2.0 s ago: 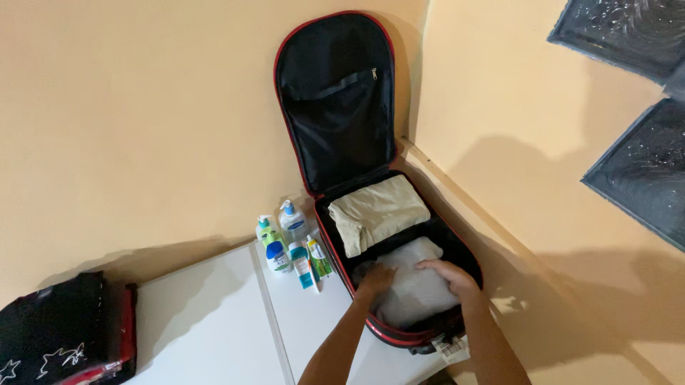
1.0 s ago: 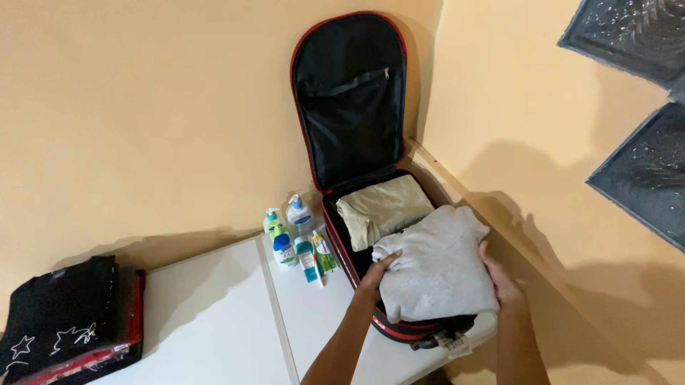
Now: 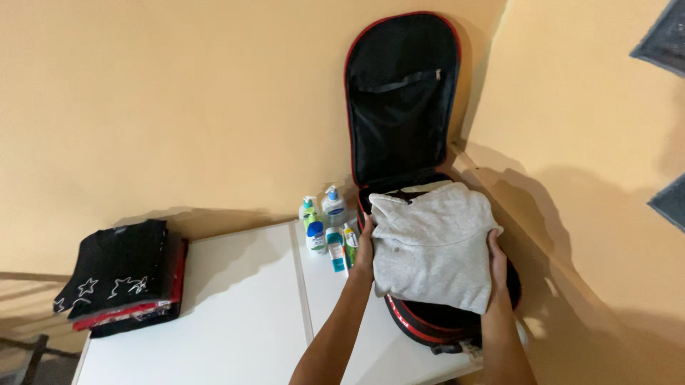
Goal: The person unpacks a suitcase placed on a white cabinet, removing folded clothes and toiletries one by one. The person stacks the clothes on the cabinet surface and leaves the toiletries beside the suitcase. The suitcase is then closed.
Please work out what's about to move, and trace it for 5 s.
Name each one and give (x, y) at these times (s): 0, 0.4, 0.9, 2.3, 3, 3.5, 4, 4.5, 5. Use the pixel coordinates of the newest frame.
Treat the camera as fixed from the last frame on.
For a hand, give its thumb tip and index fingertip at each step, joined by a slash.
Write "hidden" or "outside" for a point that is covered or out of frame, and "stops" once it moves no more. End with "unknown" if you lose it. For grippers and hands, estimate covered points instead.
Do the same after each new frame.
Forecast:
folded light grey sweatshirt: (432, 247) (381, 240) (285, 256) (241, 268) stops
left hand: (368, 215)/(391, 214) (314, 221)/(339, 216) (213, 253)/(243, 241) (206, 263)/(189, 262) (223, 267)/(217, 254) (220, 268)/(207, 258) (285, 232)/(277, 215) (380, 212)/(374, 191) (422, 252)/(418, 216)
right hand: (495, 227)/(470, 220) (430, 211)/(407, 207) (323, 213)/(302, 220) (268, 241)/(281, 243) (241, 263)/(243, 247) (266, 258)/(274, 243) (292, 231)/(295, 213) (413, 208)/(422, 192) (444, 222)/(452, 208)

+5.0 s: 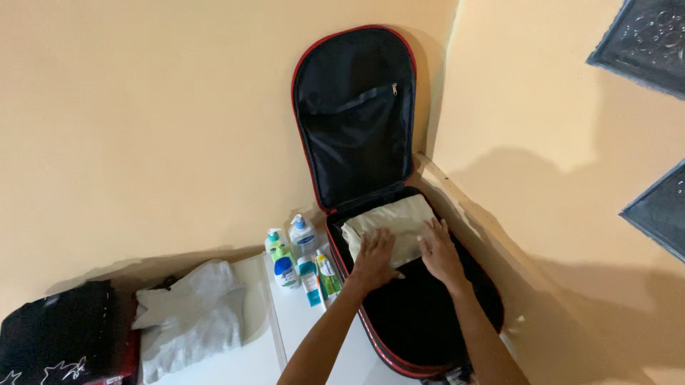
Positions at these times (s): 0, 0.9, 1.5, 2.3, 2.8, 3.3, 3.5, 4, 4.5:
folded beige trousers: (392, 229) (395, 226) (392, 228) (400, 236) (395, 232) (382, 244) (361, 249) (277, 269) (195, 306)
left hand: (400, 276)/(391, 236) (386, 251)/(392, 233) (386, 265)/(390, 242) (339, 230)/(370, 221) (334, 234)/(345, 220) (332, 238)/(338, 222) (310, 243)/(313, 225) (223, 282)/(221, 260) (138, 323)/(135, 300)
right hand: (420, 239)/(427, 222) (440, 233)/(431, 235) (414, 231)/(415, 226) (438, 229)/(430, 222) (431, 235)/(429, 230) (450, 231)/(420, 217) (431, 227)/(401, 217) (341, 232)/(314, 233) (259, 262)/(244, 265)

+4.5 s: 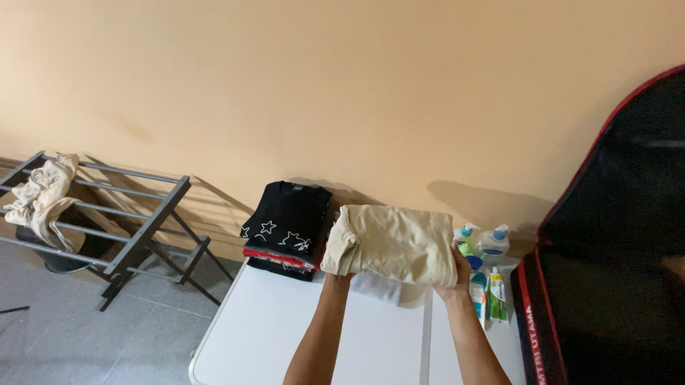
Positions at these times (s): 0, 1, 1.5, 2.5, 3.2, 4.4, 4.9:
folded beige trousers: (390, 245) (364, 240) (358, 244) (363, 248) (351, 244) stops
folded dark olive trousers: (610, 294) (610, 294) (610, 294) (610, 294) (610, 294) (583, 298) (580, 300)
left hand: (360, 234)/(353, 212) (328, 222)/(336, 214) (345, 260)/(351, 260) (349, 240)/(347, 223) (469, 262)/(473, 248) (592, 331)/(583, 304) (573, 331)/(567, 301)
right hand: (456, 243)/(438, 236) (405, 241)/(397, 238) (400, 240)/(414, 227) (380, 250)/(394, 232) (502, 272)/(500, 264) (631, 320)/(638, 328) (625, 318)/(638, 332)

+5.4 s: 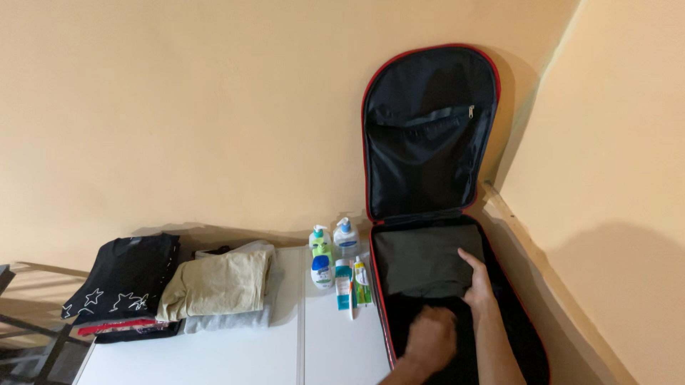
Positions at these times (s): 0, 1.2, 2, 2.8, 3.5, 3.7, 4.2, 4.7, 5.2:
folded dark olive trousers: (428, 261) (390, 258) (253, 273) (220, 277) (204, 277) (201, 279) (211, 278) (204, 280) (204, 280)
left hand: (447, 328)/(447, 325) (335, 258)/(350, 241) (195, 282)/(209, 263) (178, 280)/(193, 264) (206, 279)/(201, 266) (202, 277)/(198, 259) (201, 279)/(193, 262) (248, 250)/(244, 235) (375, 261)/(373, 248)
right hand: (461, 250)/(452, 250) (456, 256)/(435, 247) (300, 259)/(293, 255) (256, 267)/(261, 257) (249, 273)/(262, 252) (215, 270)/(216, 251) (232, 280)/(243, 259) (263, 257)/(268, 243) (405, 259)/(415, 252)

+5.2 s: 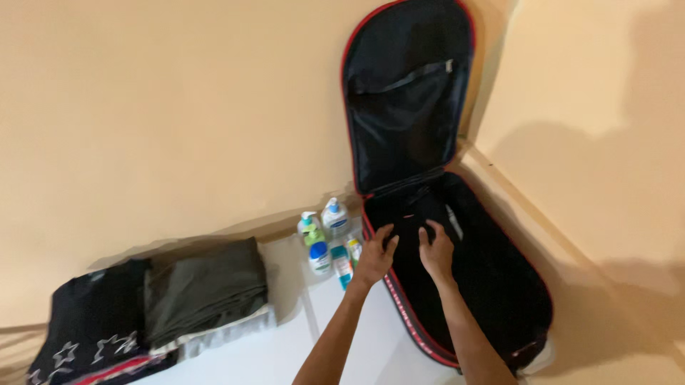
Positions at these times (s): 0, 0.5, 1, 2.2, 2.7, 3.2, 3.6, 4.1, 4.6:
folded black shirt with small red logo: (415, 228) (415, 228) (425, 231) (451, 234) (400, 238) (259, 262) (194, 276) (184, 293) (196, 290)
left hand: (396, 238)/(390, 224) (436, 287)/(436, 244) (421, 255)/(423, 236) (380, 239)/(394, 224) (332, 248)/(347, 232) (194, 277)/(211, 260) (134, 284)/(157, 271) (151, 276)/(120, 271) (191, 284)/(182, 266)
right hand: (421, 229)/(429, 219) (449, 249)/(473, 246) (468, 245)/(448, 246) (478, 232)/(451, 219) (444, 220)/(421, 216) (314, 228)/(292, 227) (227, 254)/(225, 256) (217, 265)/(228, 239) (214, 275)/(216, 256)

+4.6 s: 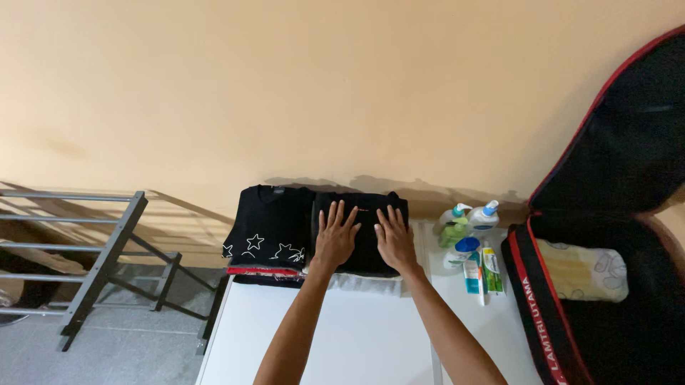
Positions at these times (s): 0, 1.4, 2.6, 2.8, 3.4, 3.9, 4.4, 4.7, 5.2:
folded yellow patterned towel: (581, 273) (581, 273) (672, 258) (647, 253) (413, 274) (289, 314) (272, 311) stops
left hand: (357, 226)/(354, 207) (533, 281)/(539, 278) (558, 241)/(587, 229) (522, 234)/(555, 223) (343, 276)/(349, 256) (234, 306)/(242, 297) (222, 296)/(221, 292) (262, 303)/(257, 287) (263, 306)/(261, 286)
right hand: (377, 227)/(380, 211) (637, 308)/(608, 304) outside outside (493, 280)/(466, 258) (331, 307)/(323, 304) (307, 307)/(304, 305) (302, 314)/(311, 286) (282, 322)/(290, 292)

